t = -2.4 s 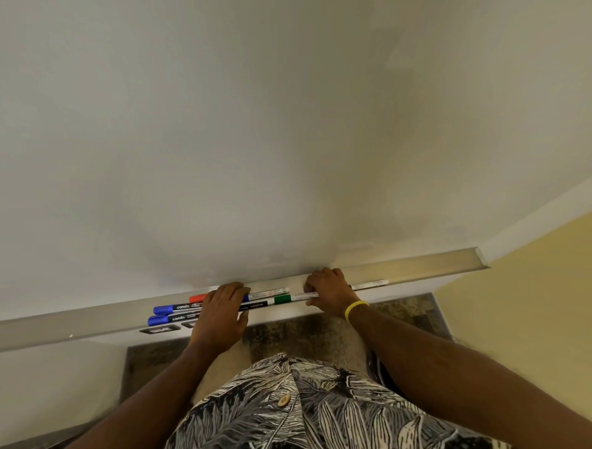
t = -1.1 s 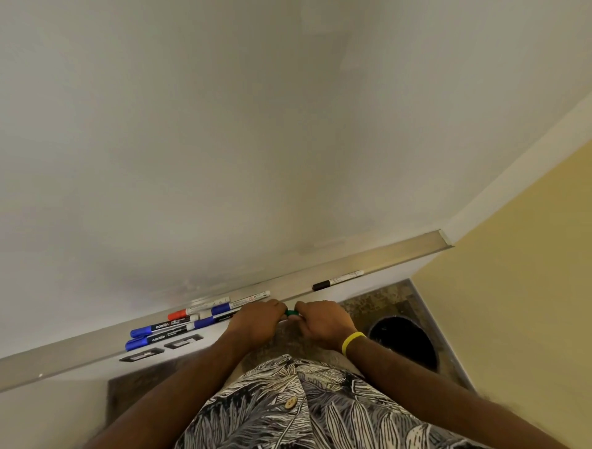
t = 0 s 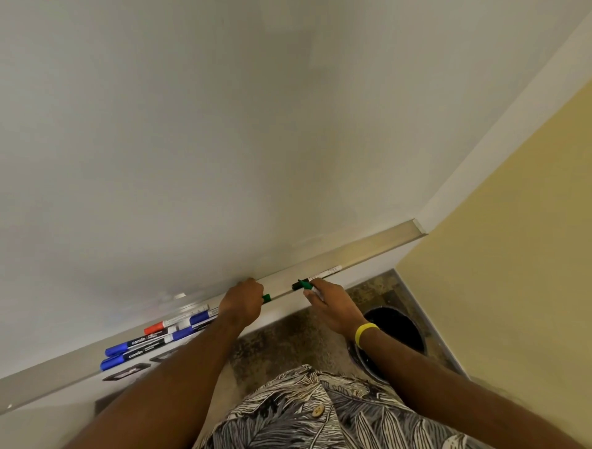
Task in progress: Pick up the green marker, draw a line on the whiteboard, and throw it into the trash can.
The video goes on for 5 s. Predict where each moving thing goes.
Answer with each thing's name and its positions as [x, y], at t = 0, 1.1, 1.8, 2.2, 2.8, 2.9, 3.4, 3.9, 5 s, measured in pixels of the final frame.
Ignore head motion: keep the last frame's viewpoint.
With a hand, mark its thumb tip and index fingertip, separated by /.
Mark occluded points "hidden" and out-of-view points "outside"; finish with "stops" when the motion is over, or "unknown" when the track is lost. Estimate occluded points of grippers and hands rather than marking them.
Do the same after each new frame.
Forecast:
green marker with white barrel: [314, 291] [253, 172] hidden outside [291, 10] outside outside outside [328, 250]
green marker cap: [266, 298] [251, 327] stops
left hand: [262, 295]/[260, 296] [75, 41]/outside unknown
right hand: [306, 288]/[307, 289] [267, 149]/[221, 125] unknown

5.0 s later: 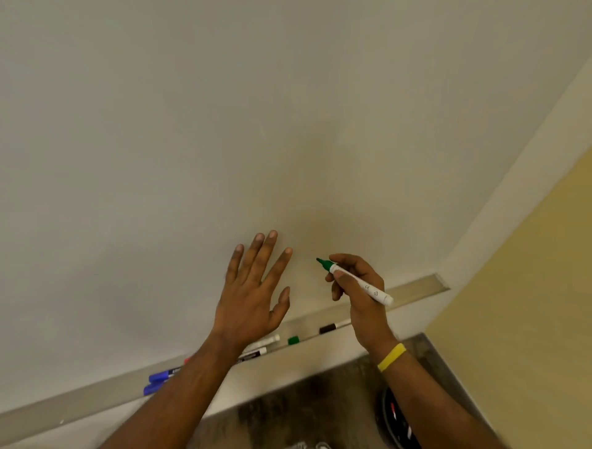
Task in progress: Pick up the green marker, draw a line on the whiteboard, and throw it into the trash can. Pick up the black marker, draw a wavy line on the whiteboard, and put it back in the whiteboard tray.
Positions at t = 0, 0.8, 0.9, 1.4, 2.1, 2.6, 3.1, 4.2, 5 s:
green marker with white barrel: [355, 281] [373, 357] [375, 356] [373, 340] [360, 338] [380, 347] [386, 374] [450, 401] hidden
green marker cap: [293, 340] [301, 337] [302, 337] [304, 336] [330, 341] [352, 346] [375, 365] hidden hidden
left hand: [288, 288]/[286, 249] [292, 348]/[299, 335] [291, 343]/[298, 339] [307, 341]/[310, 334] [327, 346]/[329, 333] [349, 349]/[358, 348] [374, 365]/[379, 363] [402, 361]/[393, 329] [313, 367]/[295, 331]
right hand: [335, 272]/[331, 264] [357, 347]/[354, 345] [360, 347]/[357, 344] [357, 338]/[354, 335] [346, 335]/[338, 343] [365, 343]/[353, 351] [381, 375]/[383, 363] [463, 377]/[479, 352] [351, 355]/[357, 318]

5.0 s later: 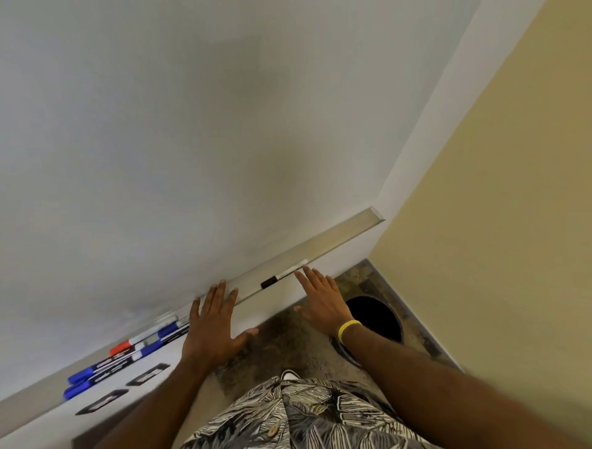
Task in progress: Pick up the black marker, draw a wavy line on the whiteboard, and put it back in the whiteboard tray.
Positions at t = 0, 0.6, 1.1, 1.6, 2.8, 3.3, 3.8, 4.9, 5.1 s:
black marker with white barrel: [285, 274] [284, 273] [257, 296] [260, 310] [260, 286] [268, 276] [242, 225] outside hidden
black marker cap: [268, 282] [268, 283] [241, 302] [240, 316] [232, 292] [238, 298] [220, 299] hidden hidden
left hand: [254, 326]/[233, 293] [223, 329]/[199, 296] [230, 314]/[224, 298] [232, 314]/[233, 320] [232, 294]/[231, 295] [238, 300]/[235, 296] [199, 253]/[200, 233] unknown
right hand: [293, 303]/[295, 267] [271, 286]/[269, 277] [243, 306]/[243, 300] [242, 321]/[240, 313] [256, 285]/[254, 285] [257, 277]/[257, 265] [238, 227]/[219, 227] unknown

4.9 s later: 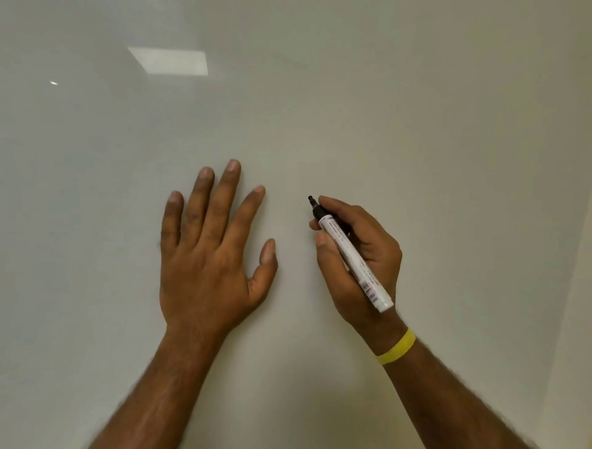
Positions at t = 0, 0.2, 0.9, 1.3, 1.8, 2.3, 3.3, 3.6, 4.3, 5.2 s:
black marker with white barrel: [351, 254] [345, 224] [349, 285] [364, 324] [399, 313] [370, 217] [397, 308] [395, 341] [409, 418] outside
left hand: [263, 235]/[246, 182] [264, 237]/[247, 183] [264, 245]/[243, 192] [262, 248]/[242, 194] [263, 249]/[241, 198] [262, 254]/[242, 202] [262, 258]/[241, 206] [262, 260]/[241, 208] [287, 366]/[269, 315] outside
right hand: [325, 233]/[322, 202] [316, 202]/[321, 174] [330, 259]/[329, 232] [336, 301]/[334, 275] [362, 285]/[356, 267] [339, 199]/[333, 184] [366, 287]/[361, 269] [362, 321]/[354, 307] [373, 399]/[366, 381] outside

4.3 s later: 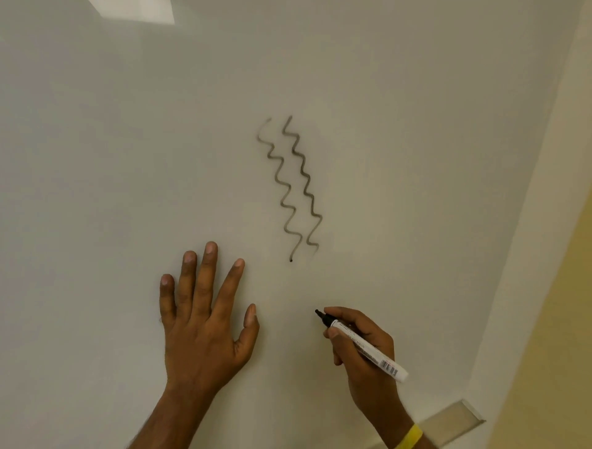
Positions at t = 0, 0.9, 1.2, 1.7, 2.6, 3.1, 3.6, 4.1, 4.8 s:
black marker with white barrel: [362, 345] outside outside outside outside outside outside outside outside
left hand: [253, 308]/[235, 262] outside outside outside outside outside outside outside outside
right hand: [331, 332]/[326, 317] outside outside outside outside outside outside outside outside

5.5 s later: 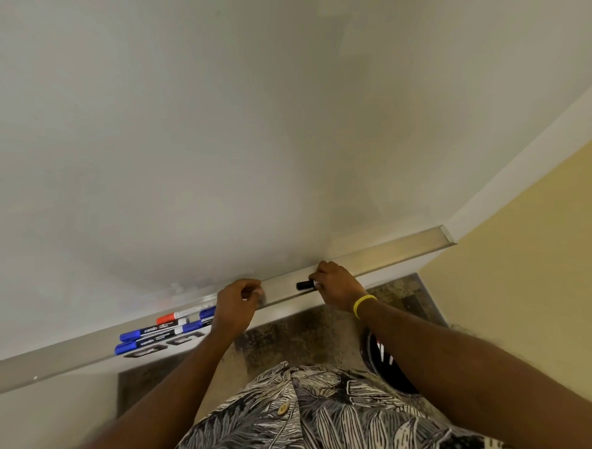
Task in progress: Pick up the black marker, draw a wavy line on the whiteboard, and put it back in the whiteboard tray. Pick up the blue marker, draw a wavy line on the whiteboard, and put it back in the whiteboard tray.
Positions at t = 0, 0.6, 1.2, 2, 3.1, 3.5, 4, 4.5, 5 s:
blue marker with white barrel: [226, 308] [226, 308] [226, 308] [220, 312] [261, 335] [272, 322] [301, 308] [319, 310] [311, 307]
blue marker cap: [207, 312] [207, 312] [206, 314] [201, 317] hidden hidden [255, 298] [263, 299] [259, 306]
left hand: [257, 290]/[258, 283] [249, 310]/[251, 300] [205, 340]/[191, 311] [205, 331]/[197, 304] [254, 342]/[260, 321] [255, 328]/[249, 307] [252, 303]/[261, 289] [257, 300]/[266, 290] [252, 294]/[259, 278]
right hand: [317, 282]/[312, 276] [307, 292]/[303, 282] [247, 306]/[244, 296] [246, 305]/[240, 300] [257, 322]/[249, 343] [275, 308]/[258, 321] [298, 300]/[286, 305] [317, 303]/[303, 306] [308, 299]/[295, 303]

